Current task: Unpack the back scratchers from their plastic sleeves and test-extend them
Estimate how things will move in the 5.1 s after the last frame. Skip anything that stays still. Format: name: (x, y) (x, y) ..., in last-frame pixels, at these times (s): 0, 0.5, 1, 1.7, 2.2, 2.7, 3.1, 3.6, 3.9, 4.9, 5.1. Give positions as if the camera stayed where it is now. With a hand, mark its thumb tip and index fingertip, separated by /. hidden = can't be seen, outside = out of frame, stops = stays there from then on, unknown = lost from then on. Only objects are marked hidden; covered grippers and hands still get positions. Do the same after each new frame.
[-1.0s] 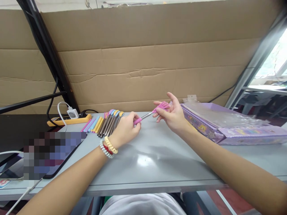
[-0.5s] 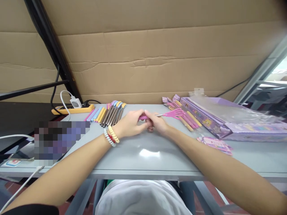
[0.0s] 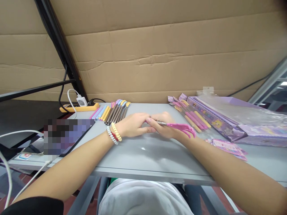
pink claw back scratcher with metal shaft: (169, 125) (168, 124) (159, 133) (172, 130) (168, 138) (179, 131) (178, 135) (165, 143) (177, 148) (173, 141) (172, 138)
pink handle grip: (146, 121) (144, 120) (138, 122) (144, 120) (139, 122) (145, 117) (139, 118) (129, 114) (107, 94) (102, 111) (101, 113)
left hand: (156, 130)/(147, 127) (155, 126)/(147, 126) (149, 137)/(135, 125) (155, 132)/(142, 125) (150, 137)/(132, 123) (157, 126)/(144, 121) (153, 128)/(133, 121) (140, 120)/(125, 116) (109, 93)/(109, 100) unknown
right hand: (147, 120)/(154, 129) (147, 119)/(151, 129) (142, 125)/(150, 133) (146, 123)/(158, 130) (144, 127)/(155, 133) (147, 117)/(156, 127) (146, 120)/(150, 132) (141, 125)/(150, 131) (145, 132)/(155, 135) (142, 131)/(153, 133) (141, 130)/(153, 133)

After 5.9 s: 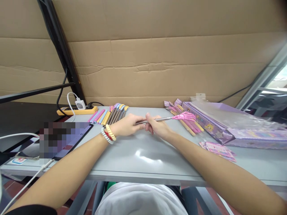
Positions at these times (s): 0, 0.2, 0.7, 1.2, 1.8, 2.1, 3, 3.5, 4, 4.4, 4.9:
pink claw back scratcher with metal shaft: (167, 118) (163, 119) (121, 104) (116, 109) (114, 111) stops
pink back scratcher with pink handle: (191, 123) (191, 123) (191, 123) (191, 123) (191, 123) (191, 123) (191, 123) (187, 116) (168, 109) (146, 127) (140, 117)
clear plastic sleeve with pink header: (190, 122) (190, 122) (190, 122) (190, 122) (190, 122) (190, 122) (190, 122) (185, 114) (166, 106) (143, 124) (138, 115)
left hand: (147, 127)/(148, 130) (147, 129)/(145, 132) (120, 112)/(117, 115) (118, 115)/(112, 116) (140, 131)/(138, 125) (140, 131)/(137, 125) (139, 131)/(138, 125) (140, 131)/(138, 125) (140, 131)/(138, 127) (144, 131)/(144, 111) (138, 116)/(136, 110)
right hand: (144, 114)/(147, 132) (140, 120)/(148, 135) (138, 131)/(149, 137) (138, 135)/(147, 139) (162, 119)/(166, 122) (174, 114)/(177, 117) (198, 123)/(200, 123) (180, 115)/(186, 117) (169, 104)/(172, 110) (147, 122)/(153, 128) (146, 122)/(147, 126)

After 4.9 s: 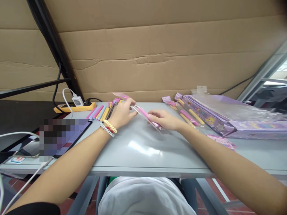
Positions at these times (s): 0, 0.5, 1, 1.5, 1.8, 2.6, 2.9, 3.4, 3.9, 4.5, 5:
pink back scratcher with pink handle: (140, 111) (138, 102) (134, 102) (129, 101) (131, 101) (133, 102) (136, 103) (145, 101) (190, 67) (179, 86) (163, 98)
clear plastic sleeve with pink header: (137, 110) (136, 105) (131, 102) (125, 100) (126, 100) (128, 101) (126, 97) (130, 97) (141, 92) (138, 107) (142, 111)
left hand: (138, 111)/(135, 105) (131, 107)/(121, 93) (138, 100)/(134, 102) (134, 97)/(131, 101) (137, 97)/(133, 100) (127, 90)/(127, 95) (129, 90)/(130, 94) (115, 86)/(115, 90) (112, 92)/(111, 93) (120, 96)/(117, 97) (129, 103)/(123, 93)
right hand: (146, 117)/(147, 121) (147, 117)/(150, 117) (147, 118)/(149, 119) (155, 117)/(153, 116) (152, 115)/(153, 116) (151, 119)/(156, 119) (151, 113)/(153, 115) (160, 106)/(163, 108) (192, 80)/(185, 93) (168, 104)/(172, 97) (161, 98)/(164, 109)

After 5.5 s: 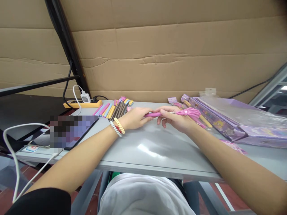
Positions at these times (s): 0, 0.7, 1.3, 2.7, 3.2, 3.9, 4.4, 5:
pink back scratcher with pink handle: (170, 113) (162, 105) (153, 109) (205, 96) (197, 93) (184, 89) (156, 97) (147, 105)
left hand: (153, 117)/(155, 114) (148, 111)/(154, 106) (146, 110)/(150, 109) (130, 98)/(131, 101) (125, 96)/(126, 97) (116, 95)/(118, 97) (136, 103)/(137, 105) (144, 106)/(142, 108)
right hand: (160, 111)/(154, 114) (175, 96)/(163, 103) (162, 105)/(162, 109) unknown

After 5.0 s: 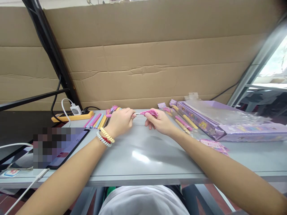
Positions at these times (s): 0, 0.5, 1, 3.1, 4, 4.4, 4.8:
pink back scratcher with pink handle: (137, 113) (137, 116) (139, 117) (176, 100) (168, 104) (175, 105) (150, 101)
left hand: (134, 114)/(133, 117) (135, 116)/(133, 118) (139, 119)/(135, 118) (109, 105)/(109, 103) (100, 109)/(99, 108) (107, 108)/(105, 109) (122, 111)/(120, 114)
right hand: (145, 113)/(142, 116) (145, 115)/(145, 125) (145, 113)/(145, 117) unknown

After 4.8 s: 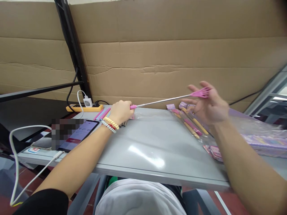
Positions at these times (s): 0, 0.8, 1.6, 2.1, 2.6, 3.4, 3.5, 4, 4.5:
pink back scratcher with pink handle: (161, 100) (149, 110) (152, 107) (168, 121) (165, 130) (159, 141) (159, 140) (170, 126) (161, 142)
left hand: (132, 107)/(129, 111) (133, 114)/(132, 115) (146, 116)/(141, 118) (161, 128)/(157, 125) (161, 134)/(150, 131) (155, 147)/(144, 130) (156, 147)/(144, 130) (162, 129)/(152, 129) (155, 140)/(143, 130)
right hand: (207, 89)/(198, 85) (182, 96)/(177, 100) (168, 112)/(159, 107) (152, 117)/(155, 129) (152, 126)/(157, 135) (149, 135)/(160, 139) (150, 134)/(162, 138) (153, 121)/(165, 131) (151, 132)/(161, 139)

